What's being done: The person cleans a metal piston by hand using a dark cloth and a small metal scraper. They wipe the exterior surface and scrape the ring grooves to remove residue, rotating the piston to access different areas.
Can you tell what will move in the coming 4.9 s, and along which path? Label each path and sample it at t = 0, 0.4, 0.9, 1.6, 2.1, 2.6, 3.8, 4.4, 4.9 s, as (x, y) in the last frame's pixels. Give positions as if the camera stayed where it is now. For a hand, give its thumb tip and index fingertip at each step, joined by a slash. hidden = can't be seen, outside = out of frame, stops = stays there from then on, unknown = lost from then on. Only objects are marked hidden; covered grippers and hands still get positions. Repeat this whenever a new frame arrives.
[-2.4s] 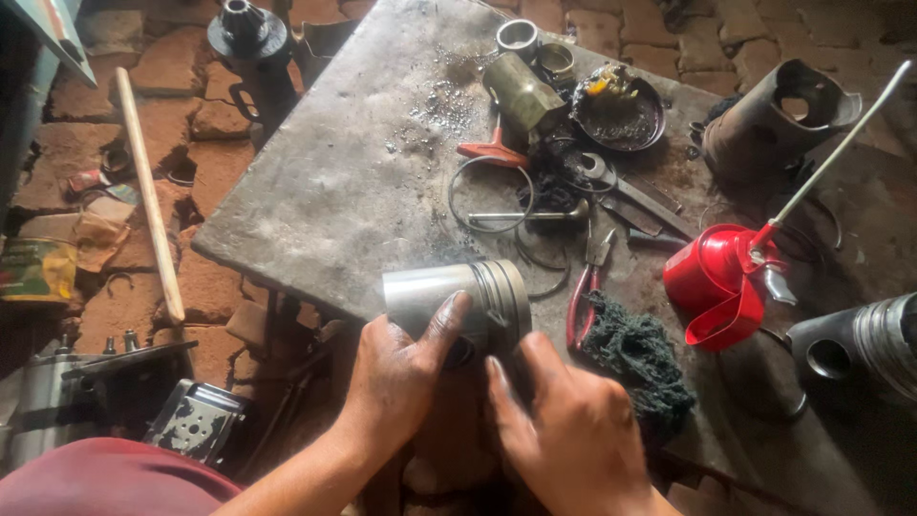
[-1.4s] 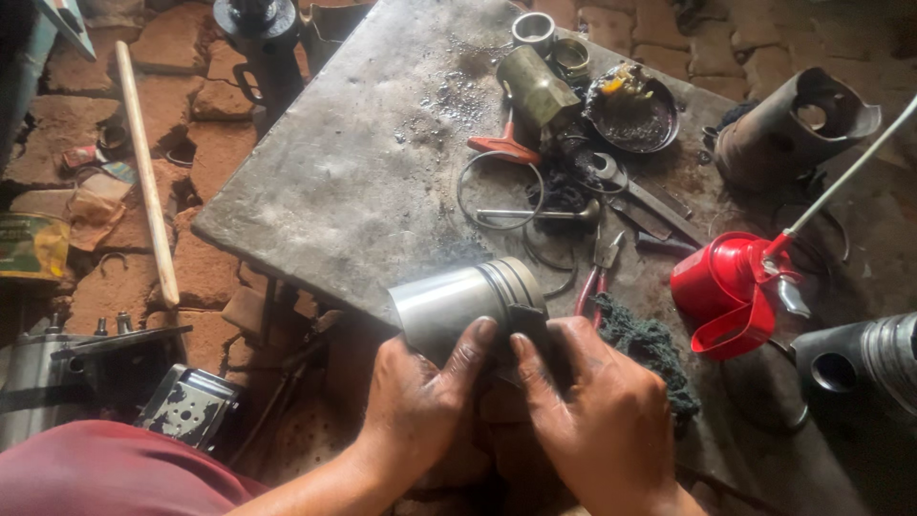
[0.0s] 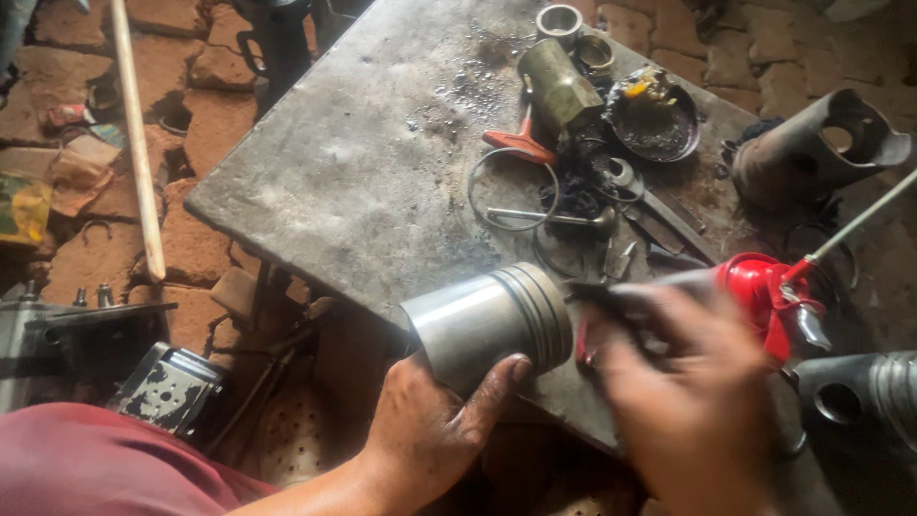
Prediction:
flat dark scraper piece: (613, 310) (596, 349) (564, 337) (562, 324) (565, 325) (567, 326) (571, 342) (563, 330) (566, 324)
left hand: (515, 364)/(503, 339) (517, 361)/(507, 342) (517, 363)/(515, 345) (524, 366)/(516, 351) (525, 369)/(520, 342) (525, 372)/(519, 345) (519, 369)/(514, 351) (523, 370)/(517, 346) (533, 392)/(522, 349)
right hand: (592, 312)/(607, 290) (570, 348)/(581, 339) (551, 353)/(562, 339) (560, 333)/(574, 324) (560, 336)/(576, 323) (564, 335)/(577, 324) (569, 354)/(583, 334) (555, 342)/(572, 328) (563, 334)/(576, 323)

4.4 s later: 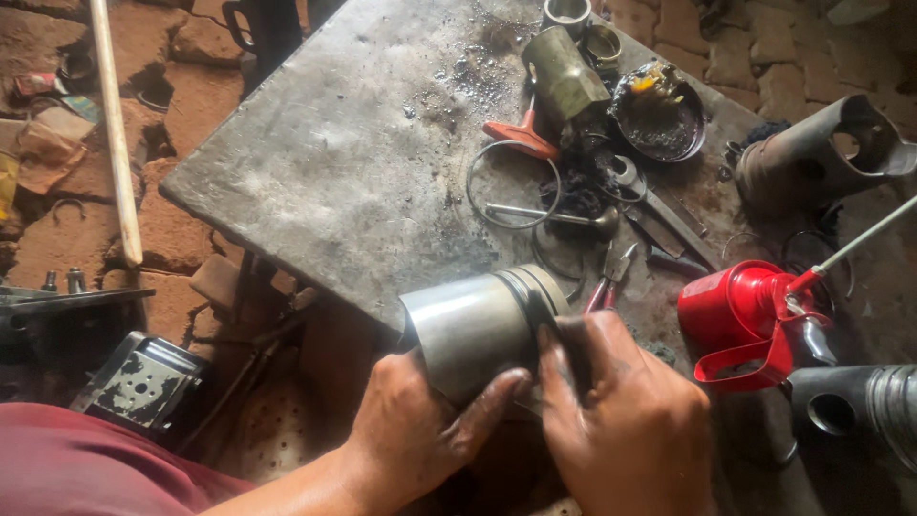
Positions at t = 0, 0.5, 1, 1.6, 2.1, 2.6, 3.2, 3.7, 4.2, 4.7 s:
flat dark scraper piece: (559, 335) (563, 330) (589, 332) (582, 342) (562, 359) (561, 358) (558, 361) (569, 347) (592, 373) (590, 354)
left hand: (517, 378)/(511, 352) (527, 401)/(517, 355) (521, 397)/(515, 361) (524, 391)/(520, 349) (522, 383)/(518, 351) (522, 384)/(518, 349) (520, 382)/(515, 348) (519, 386)/(519, 346) (518, 377)/(517, 346) (519, 363)/(509, 333)
right hand: (551, 348)/(569, 334) (559, 341)/(573, 329) (586, 346)/(597, 329) (583, 362)/(591, 345) (549, 371)/(579, 362) (544, 373)/(574, 365) (545, 373)/(568, 367) (546, 342)/(563, 331) (614, 409)/(603, 372) (642, 441)/(608, 368)

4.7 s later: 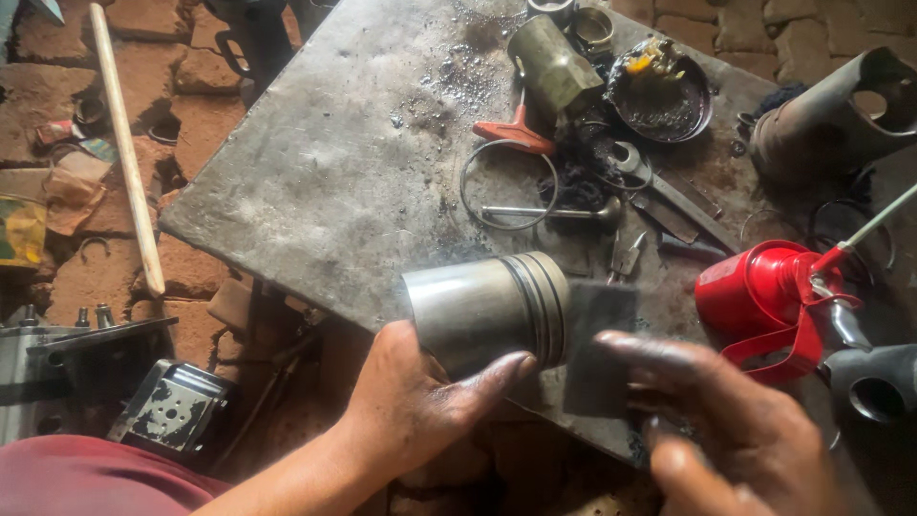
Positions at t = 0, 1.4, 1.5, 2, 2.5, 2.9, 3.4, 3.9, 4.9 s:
shiny metal piston: (484, 312) (483, 307) (483, 309) (480, 308) (483, 303) (482, 302) (482, 299) (471, 299) (471, 300)
flat dark scraper piece: (599, 348) (576, 335) (576, 340) (581, 365) (577, 326) (567, 337) (565, 329) (557, 303) (551, 320)
left hand: (522, 364)/(512, 334) (517, 359)/(517, 327) (519, 365)/(517, 327) (518, 361)/(519, 322) (518, 363)/(518, 332) (516, 357)/(520, 326) (519, 354)/(515, 332) (514, 346)/(516, 315) (512, 327)/(515, 293)
right hand: (661, 437)/(617, 362) (546, 333)/(572, 319) (549, 330)/(574, 319) (560, 364)/(580, 338) (562, 336)/(600, 289) (547, 360)/(571, 304) (555, 361)/(587, 301) (544, 331)/(569, 268) (546, 341)/(561, 277)

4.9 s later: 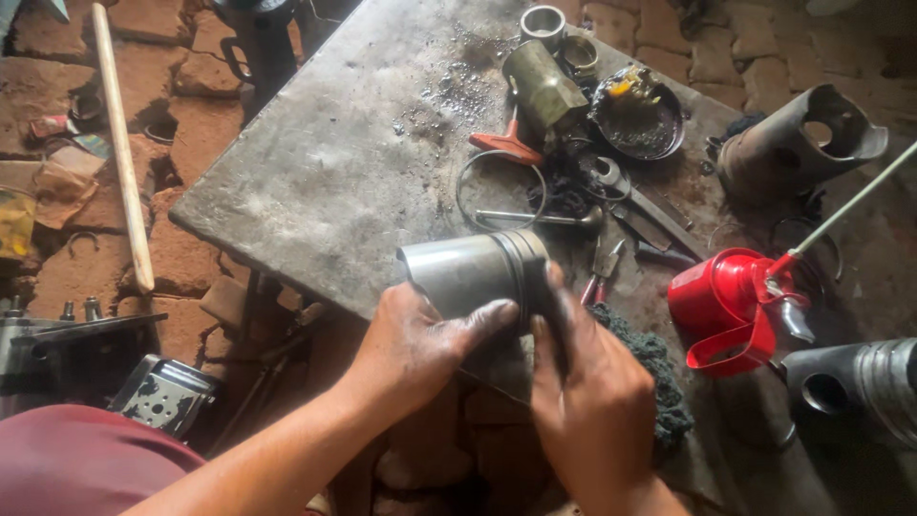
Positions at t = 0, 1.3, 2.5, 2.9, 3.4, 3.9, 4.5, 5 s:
shiny metal piston: (474, 284) (479, 296) (448, 304) (455, 303) (448, 302) (450, 302) (456, 299) (458, 304)
flat dark scraper piece: (545, 301) (561, 327) (519, 297) (512, 369) (510, 366) (508, 363) (518, 363) (543, 346)
left hand: (510, 307)/(513, 280) (485, 291)/(478, 292) (458, 297)/(445, 287) (461, 288)/(445, 289) (455, 287)/(445, 281) (459, 282)/(448, 289) (460, 275)/(451, 287) (463, 276)/(450, 286)
right hand: (540, 321)/(555, 263) (545, 348)/(571, 293) (514, 328)/(537, 280) (506, 383)/(538, 328) (519, 270)/(526, 243) (501, 367)/(522, 350) (506, 359)/(527, 363) (528, 356)/(537, 336)

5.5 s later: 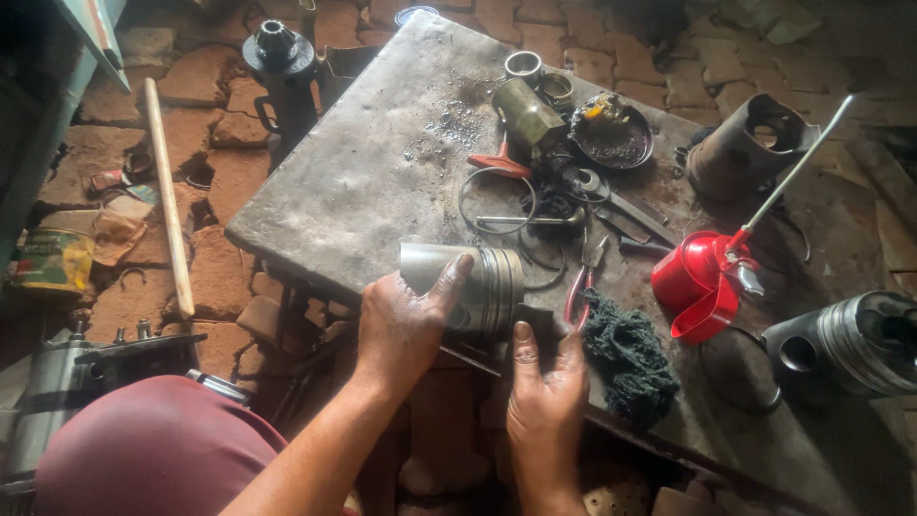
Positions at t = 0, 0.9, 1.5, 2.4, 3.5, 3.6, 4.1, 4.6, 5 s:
flat dark scraper piece: (534, 333) (526, 315) (516, 329) (516, 333) (521, 282) (514, 320) (511, 331) (509, 313) (519, 307)
left hand: (466, 259)/(457, 274) (465, 262)/(459, 274) (462, 254)/(456, 273) (464, 256)/(458, 268) (458, 250)/(453, 259) (458, 244)/(451, 259) (457, 241)/(455, 254) (464, 244)/(459, 252) (465, 243)/(456, 258)
right hand: (521, 328)/(540, 308) (512, 299)/(528, 305) (512, 331)/(528, 338) (507, 317)/(527, 325) (514, 282)/(529, 290) (506, 310)/(531, 306) (501, 320)/(521, 323) (503, 312)/(521, 316) (510, 301)/(530, 293)

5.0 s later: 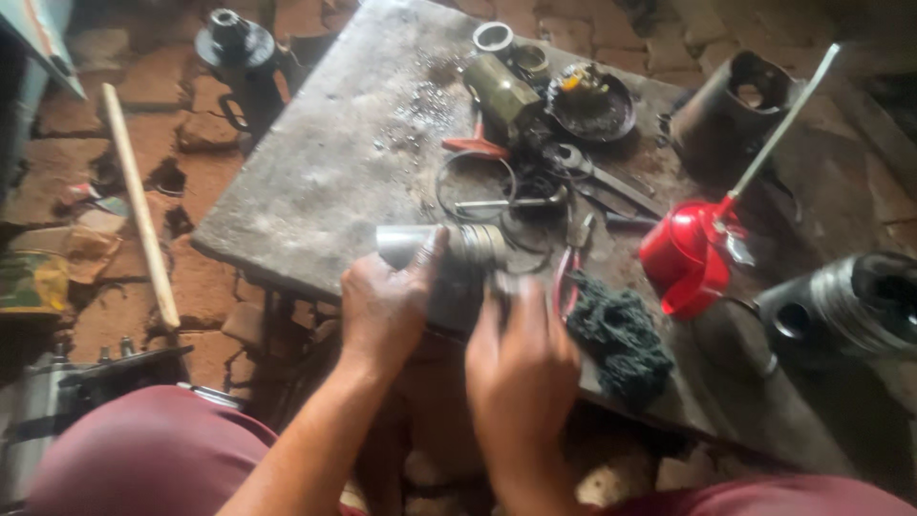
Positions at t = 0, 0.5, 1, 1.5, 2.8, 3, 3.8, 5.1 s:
flat dark scraper piece: (500, 295) (493, 305) (495, 314) (507, 326) (505, 374) (505, 382) (522, 332) (507, 315)
right hand: (491, 289)/(510, 280) (486, 301)/(510, 286) (488, 308)/(513, 293) (492, 311)/(514, 314) (497, 252)/(517, 232) (502, 359)/(513, 346) (534, 349)/(525, 335) (494, 306)/(508, 312)

